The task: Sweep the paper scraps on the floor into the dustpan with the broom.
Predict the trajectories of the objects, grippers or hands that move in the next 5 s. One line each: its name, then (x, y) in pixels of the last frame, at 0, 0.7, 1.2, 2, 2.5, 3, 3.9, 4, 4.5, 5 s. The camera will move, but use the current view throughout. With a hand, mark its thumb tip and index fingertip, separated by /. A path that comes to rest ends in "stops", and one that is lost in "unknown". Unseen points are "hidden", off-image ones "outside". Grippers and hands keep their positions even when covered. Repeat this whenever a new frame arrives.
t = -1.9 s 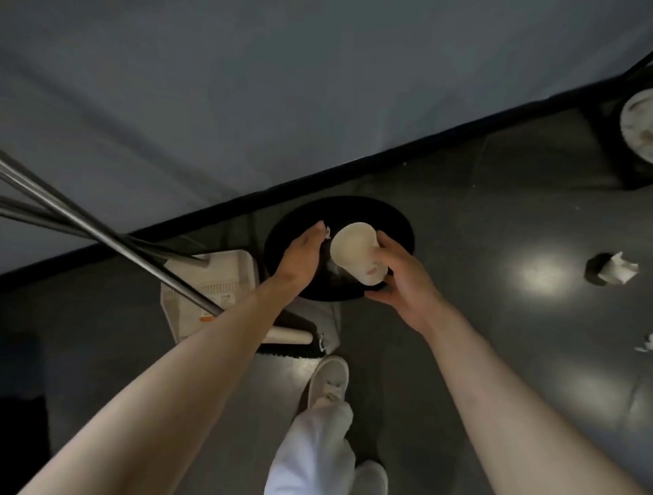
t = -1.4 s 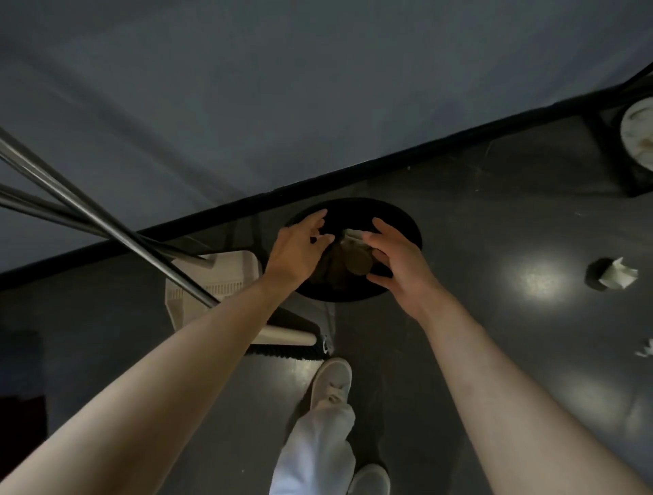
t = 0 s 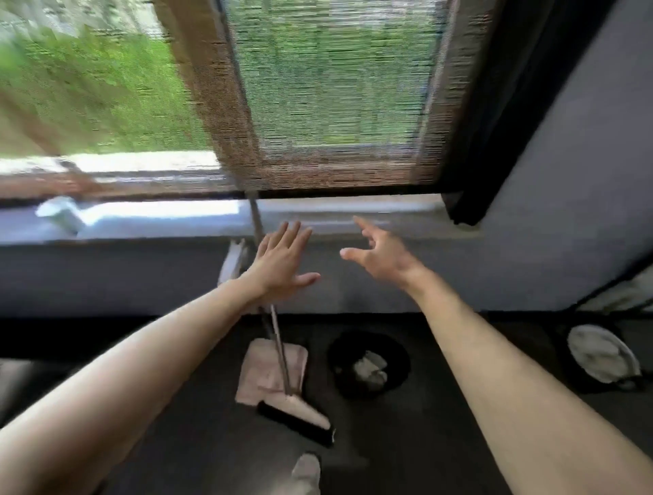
broom with metal handle: (276, 327) (276, 327) (276, 327) (308, 344) (323, 424) outside outside outside outside outside
long-handled beige dustpan: (270, 369) (270, 369) (270, 369) (269, 367) (274, 380) (280, 415) (286, 453) (287, 452) (284, 460) outside
left hand: (319, 271)/(307, 221) (228, 286)/(245, 241) (233, 289)/(255, 254) (235, 287)/(247, 274) (236, 328)/(237, 311) (212, 442)/(247, 453) (202, 457)/(239, 456) (208, 451)/(248, 449) outside outside
right hand: (339, 248)/(352, 214) (241, 225)/(261, 202) (237, 206)/(255, 181) (281, 252)/(285, 232) (259, 419)/(280, 415) outside outside outside outside outside

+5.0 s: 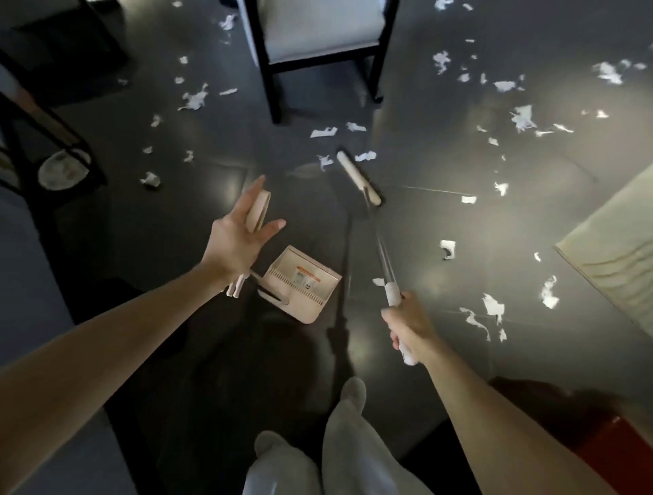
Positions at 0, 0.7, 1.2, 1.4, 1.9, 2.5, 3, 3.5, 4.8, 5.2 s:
broom with metal handle: (380, 245) (525, 89) outside outside outside outside outside outside outside outside
long-handled beige dustpan: (298, 284) (478, 79) outside outside outside outside outside outside outside outside
left hand: (282, 219)/(260, 173) outside outside outside outside outside outside outside outside outside
right hand: (390, 312)/(384, 300) (517, 124)/(521, 114) (578, 11)/(579, 8) outside outside outside outside outside outside outside

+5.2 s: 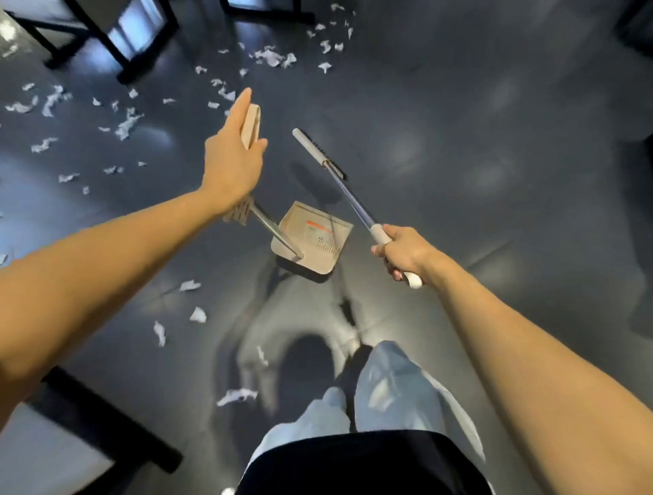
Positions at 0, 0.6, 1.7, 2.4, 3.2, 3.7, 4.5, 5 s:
broom with metal handle: (352, 200) outside outside outside outside outside outside outside
long-handled beige dustpan: (310, 239) outside outside outside outside outside outside outside
left hand: (262, 138)/(242, 85) outside outside outside outside outside outside outside
right hand: (375, 249)/(371, 243) outside outside outside outside outside outside outside

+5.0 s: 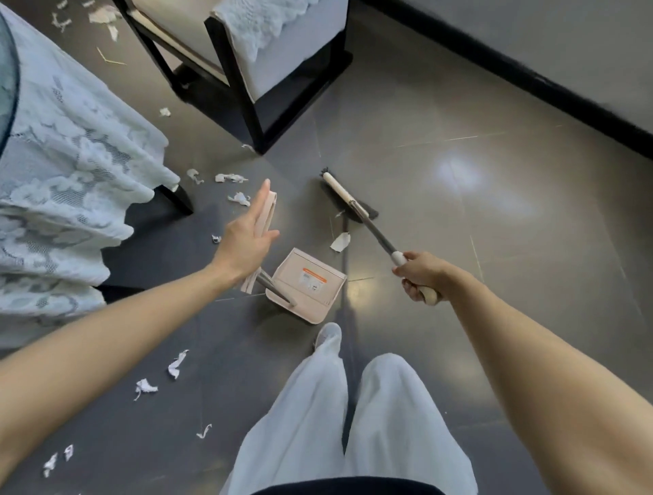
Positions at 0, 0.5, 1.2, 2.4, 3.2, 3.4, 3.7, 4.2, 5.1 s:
broom with metal handle: (373, 230) (402, 243) (348, 248) (235, 88) (209, 68) (194, 69) (212, 113) (249, 225) (268, 220)
long-handled beige dustpan: (305, 286) (345, 283) (330, 280) (226, 155) (206, 121) (197, 127) (204, 164) (236, 298) (256, 319)
long white paper scrap: (231, 178) (231, 178) (231, 178) (231, 178) (231, 178) (231, 178) (231, 178) (228, 252) (228, 266)
left hand: (275, 231)/(264, 179) (286, 251)/(273, 206) (260, 254)/(232, 214) (156, 136)/(103, 96) (143, 129)/(91, 91) (140, 148)/(81, 115) (147, 190)/(85, 164) (162, 319)/(98, 296) (165, 345)/(105, 339)
right hand: (398, 271)/(393, 266) (436, 297)/(427, 289) (424, 299)/(400, 281) (295, 110)/(289, 113) (270, 72)/(264, 80) (237, 71)/(237, 76) (257, 109)/(259, 116) (307, 218)/(305, 222) (322, 227)/(324, 233)

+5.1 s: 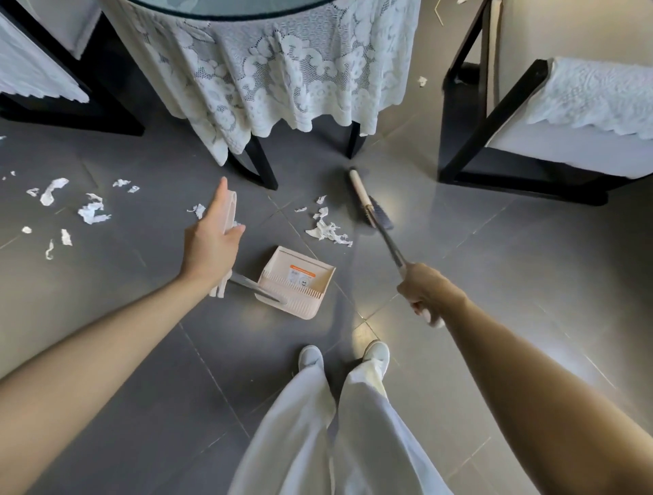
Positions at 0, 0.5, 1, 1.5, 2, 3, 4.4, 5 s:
broom with metal handle: (387, 238) (333, 267) (309, 222) (284, 295) (236, 392) outside (54, 241) (26, 221)
long-handled beige dustpan: (295, 283) (285, 272) (260, 276) (250, 300) (210, 417) outside outside (4, 227)
long white paper scrap: (326, 232) (288, 242) (249, 253) (233, 282) (190, 419) outside outside hidden
left hand: (236, 224)/(218, 179) (234, 217)/(213, 171) (207, 226)/(181, 184) (194, 245)/(166, 203) (108, 406)/(53, 373) outside outside outside
right hand: (412, 292)/(407, 296) (370, 319)/(364, 311) (344, 263)/(342, 253) (353, 338)/(339, 323) (292, 447)/(295, 420) outside (75, 301)/(81, 294) (53, 260)/(62, 254)

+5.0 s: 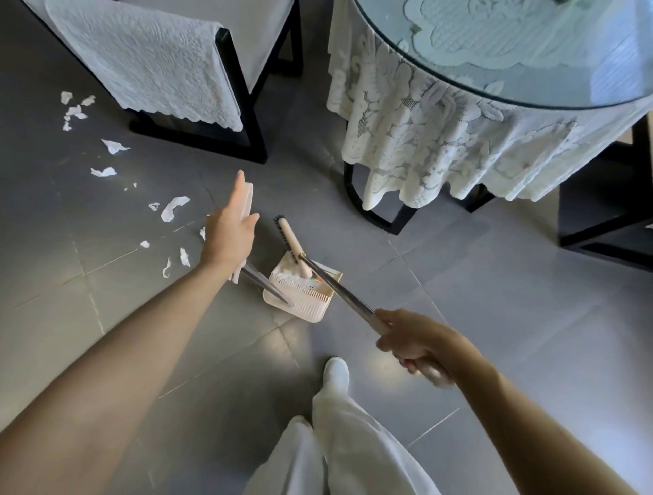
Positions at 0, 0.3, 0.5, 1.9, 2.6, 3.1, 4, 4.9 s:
broom with metal handle: (339, 289) (331, 249) (299, 230) (141, 271) (119, 205) (132, 216) outside (10, 177)
long-handled beige dustpan: (301, 288) (290, 272) (257, 274) (33, 303) (5, 301) outside outside outside
large crumpled paper scrap: (206, 238) (206, 238) (206, 238) (206, 238) (206, 238) (206, 238) outside hidden
left hand: (252, 214)/(238, 172) (229, 223)/(212, 179) (191, 233)/(168, 187) outside outside outside outside outside
right hand: (388, 340)/(377, 329) (378, 302)/(372, 283) (337, 285)/(334, 265) (147, 327)/(162, 316) (157, 249)/(159, 242) (167, 250)/(175, 249) (46, 295)/(44, 275) (57, 199)/(51, 190)

